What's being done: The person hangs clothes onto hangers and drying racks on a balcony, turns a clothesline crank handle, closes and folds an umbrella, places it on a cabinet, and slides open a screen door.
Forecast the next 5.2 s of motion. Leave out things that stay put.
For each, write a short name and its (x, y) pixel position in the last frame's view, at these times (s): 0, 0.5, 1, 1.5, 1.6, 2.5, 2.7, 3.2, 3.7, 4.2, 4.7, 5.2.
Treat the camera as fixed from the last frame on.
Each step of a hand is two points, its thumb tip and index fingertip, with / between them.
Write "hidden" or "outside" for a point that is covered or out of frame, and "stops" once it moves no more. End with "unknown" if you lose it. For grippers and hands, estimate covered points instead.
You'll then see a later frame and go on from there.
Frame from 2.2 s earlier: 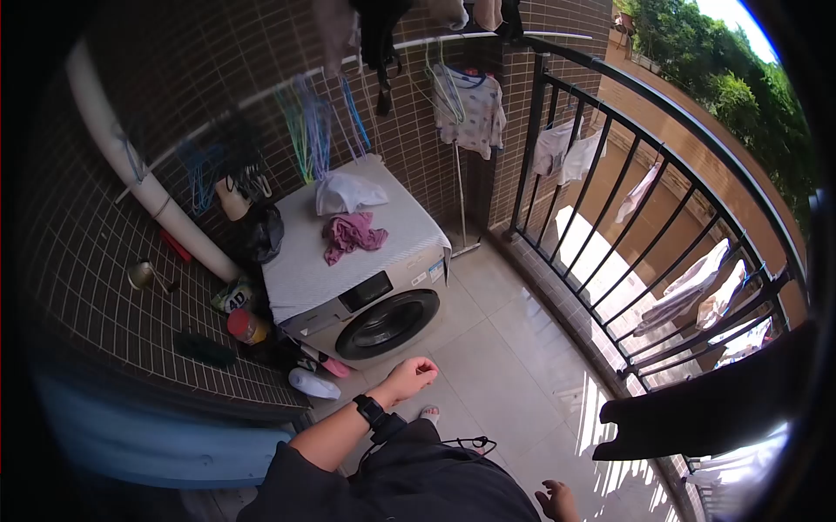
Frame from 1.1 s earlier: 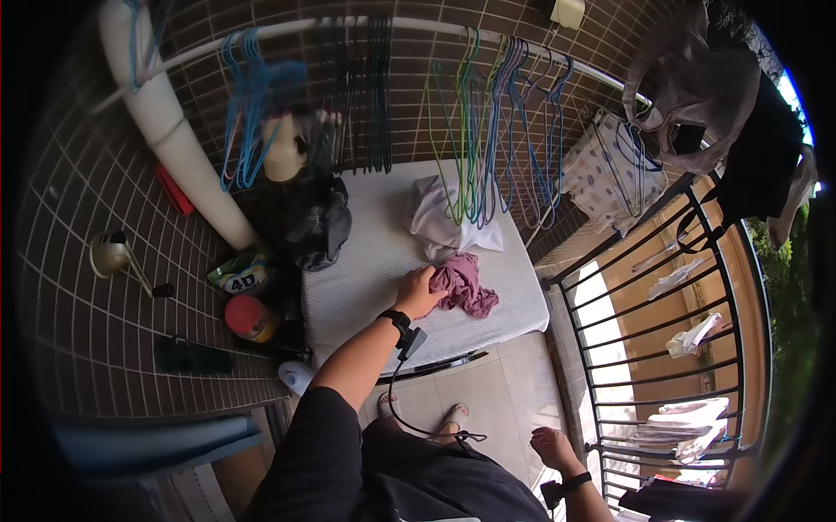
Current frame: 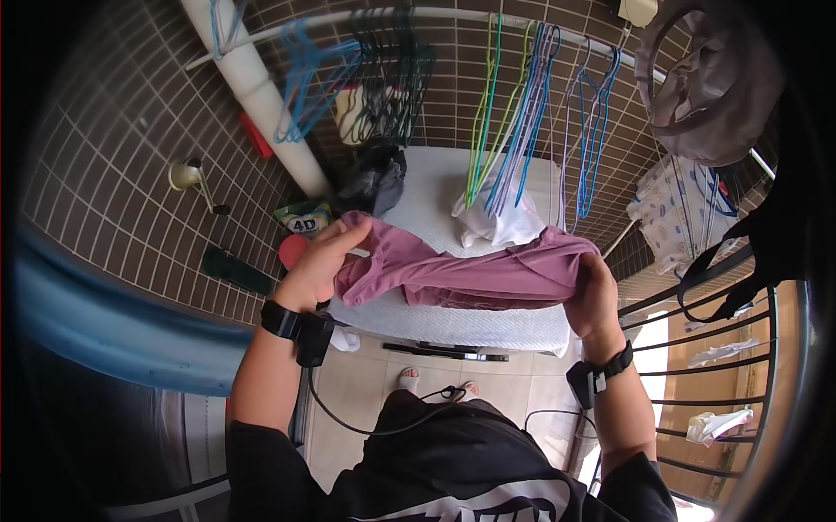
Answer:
pink shirt: (464, 274) (463, 280) (454, 273) (404, 275) (410, 287) (429, 303) (429, 303) (384, 275) (393, 292) (353, 281) (333, 256) (382, 267)
dark green wire hanger: hidden hidden hidden hidden hidden hidden hidden hidden hidden (429, 76) (447, 188) (639, 291)
left hand: (362, 220)/(375, 222) (358, 213)/(351, 205) (403, 291)/(403, 282) (337, 215)/(351, 209) (355, 226)/(362, 224) (365, 260)/(358, 246) (444, 306)/(442, 282) (337, 216)/(352, 206) (374, 266)/(376, 259) (358, 259)/(358, 249) (369, 220)/(368, 215) (430, 185)/(434, 167)
right hand: (586, 254)/(569, 241) (546, 249)/(546, 247) (512, 312)/(519, 303) (547, 275)/(547, 256) (535, 272)/(535, 260) (504, 310)/(504, 309) (480, 297)/(479, 294) (491, 296)/(493, 273) (411, 185)/(424, 184) (426, 74)/(428, 79) (456, 198)/(457, 223) (643, 379)/(577, 338)

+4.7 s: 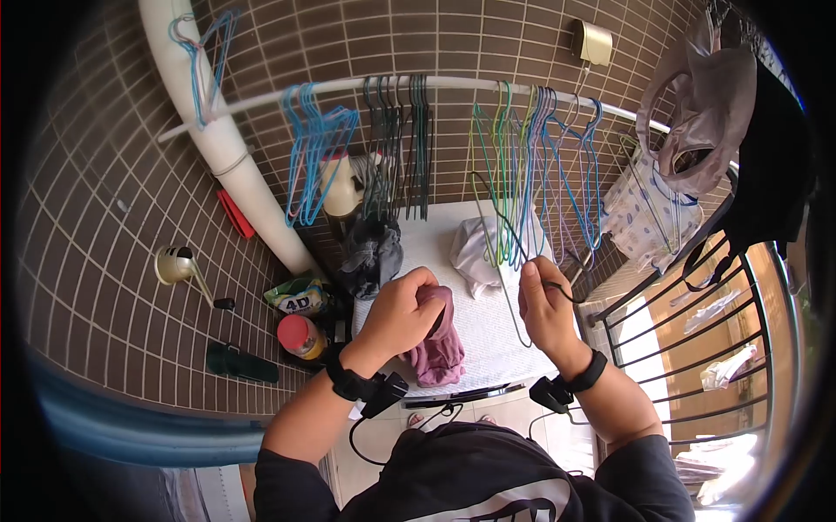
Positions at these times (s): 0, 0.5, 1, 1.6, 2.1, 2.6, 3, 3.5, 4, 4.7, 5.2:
pink shirt: (438, 342) (476, 328) (534, 331) (567, 330) (590, 356) (623, 361) (611, 367) (584, 437) (609, 477) (598, 483) (665, 481)
dark green wire hanger: (512, 258) (704, 306) (660, 310) (641, 320) (681, 326) (687, 342) (674, 338) (655, 428) (669, 474) (670, 483) (711, 479)
left hand: (439, 298)/(433, 293) (538, 266)/(532, 249) (583, 257)/(578, 255) (579, 293)/(587, 282) (575, 337)/(584, 312) (650, 348)/(646, 340) (653, 334)/(645, 328) (636, 402)/(632, 394) (656, 450)/(659, 442) (666, 453)/(673, 446) (607, 403)/(608, 401)
right hand: (526, 266)/(524, 286) (715, 338)/(684, 335) (673, 327)/(653, 338) (637, 335)/(635, 339) (678, 329)/(679, 335) (692, 346)/(689, 354) (692, 394)/(700, 382) (645, 486)/(639, 488) outside outside (704, 493)/(695, 498)

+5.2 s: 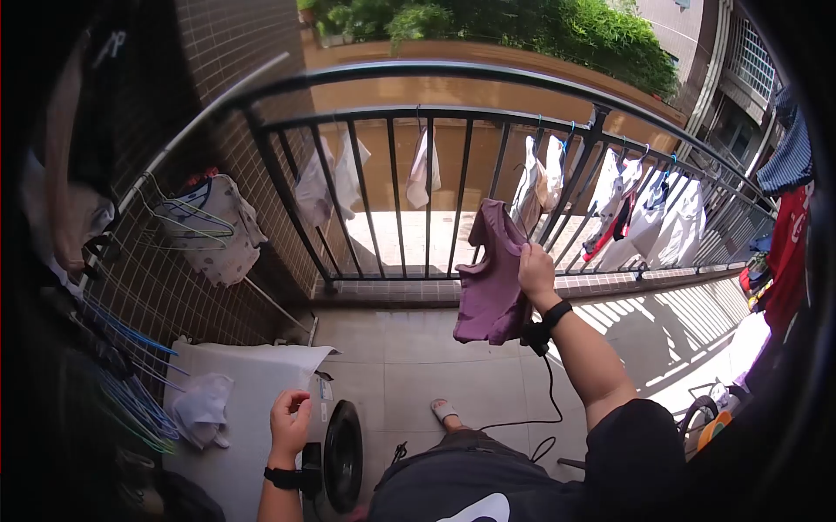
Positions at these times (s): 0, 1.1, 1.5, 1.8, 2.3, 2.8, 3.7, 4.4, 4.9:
pink shirt: (494, 281) (481, 190) (478, 179) (489, 190) stops
dark gray patterned shorts: (182, 501) (182, 501) (182, 501) (182, 501) (182, 501) (176, 496) (212, 491) (249, 428) (232, 427)
left hand: (307, 401)/(307, 398) (300, 429)/(300, 427) (301, 425)/(302, 424) (299, 439)/(299, 437) (282, 487)/(275, 486) (201, 493)/(178, 493) (203, 520)/(187, 506) (205, 451)/(204, 415) (220, 435)/(211, 410)
right hand: (525, 244)/(527, 254) (495, 163)/(499, 167) (492, 178)/(505, 175) (488, 248)/(498, 249) (454, 351)/(459, 350) (409, 408)/(415, 402) (297, 456)/(288, 428) (272, 404)/(264, 374) (254, 399)/(245, 377)

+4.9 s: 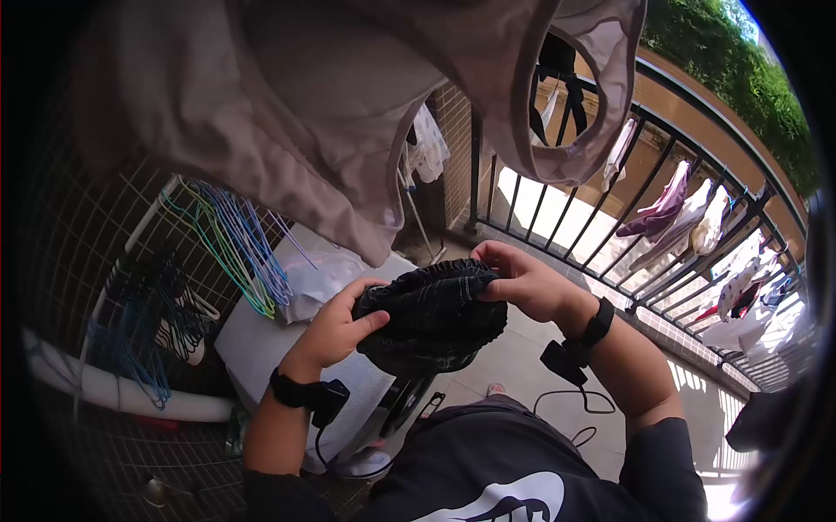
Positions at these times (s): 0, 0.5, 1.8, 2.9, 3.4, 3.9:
dark gray patterned shorts: (431, 316) (339, 336) (221, 437) (563, 468) (693, 380) (715, 369)
black wire hanger: hidden hidden (162, 281) (573, 369) (760, 389) (715, 380)
left hand: (389, 319)/(387, 289) (284, 327)/(291, 305) (258, 423)/(253, 411) (458, 422)/(474, 397) (675, 323)/(677, 310) (673, 284)/(679, 271)
right hand: (479, 295)/(470, 269) (434, 297)/(435, 280) (164, 277)/(171, 276) (574, 391)/(562, 388) (771, 400)/(756, 402) (712, 373)/(704, 382)

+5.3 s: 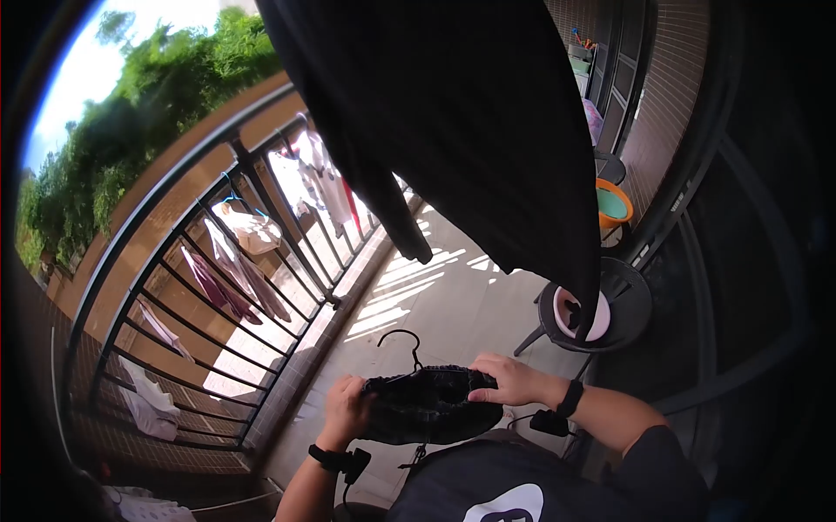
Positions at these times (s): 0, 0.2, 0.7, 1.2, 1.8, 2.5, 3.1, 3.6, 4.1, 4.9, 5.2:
dark gray patterned shorts: (428, 405) (489, 362) (571, 275) (553, 190) (548, 140) (535, 105) (526, 85) (499, 70) (453, 58) (438, 70) (440, 72)
black wire hanger: (417, 363) (490, 327) (564, 247) (556, 175) (546, 128) hidden hidden (492, 61) (451, 46) hidden hidden
left hand: (375, 397)/(367, 389) (451, 354)/(442, 345) (519, 262)/(513, 250) (495, 182)/(494, 179) (531, 108)/(525, 97) (494, 91)/(489, 92) (512, 78)/(508, 80) (484, 94)/(479, 97) (471, 95)/(468, 97) (481, 88)/(479, 90) (490, 90)/(489, 93)
right hand: (470, 398)/(471, 371) (538, 359)/(537, 349) (594, 274)/(599, 278) (570, 195)/(577, 201) (557, 142)/(562, 147) (533, 86)/(532, 85) (531, 80)/(533, 83) (503, 68)/(506, 70) (461, 54)/(463, 57) (450, 70)/(446, 67) (458, 91)/(454, 90)

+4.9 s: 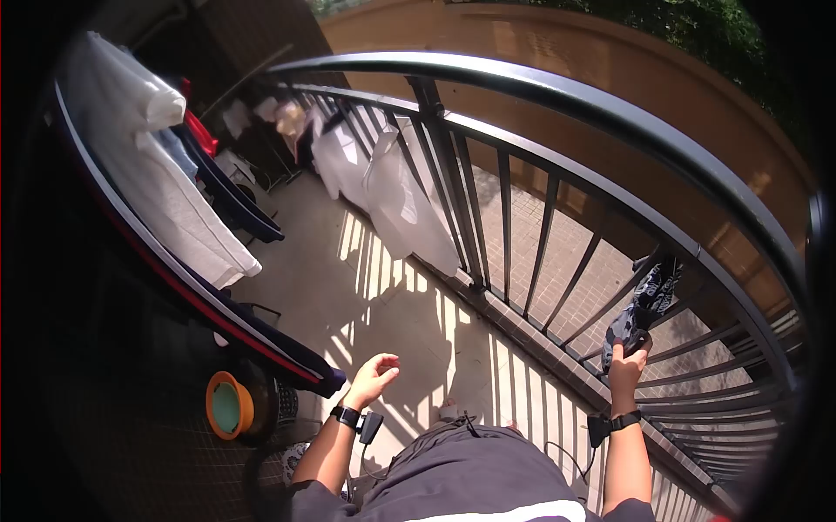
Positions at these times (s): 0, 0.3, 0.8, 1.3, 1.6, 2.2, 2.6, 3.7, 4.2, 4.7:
left hand: (398, 370)/(397, 360) (371, 384)/(369, 376) (295, 419)/(296, 416) (231, 403)/(232, 400) (218, 376)/(220, 373) (198, 282)/(198, 277) (195, 238)/(197, 235) (196, 203)/(198, 202) (187, 203)/(188, 203) (187, 192)/(187, 193)
right hand: (620, 343)/(646, 330) (588, 381)/(605, 372) (451, 398)/(462, 391) (309, 388)/(318, 382) (293, 346)/(301, 341) (264, 257)/(271, 254) (246, 233)/(252, 230) (234, 202)/(238, 202) (209, 184)/(213, 183) (210, 167)/(211, 161)

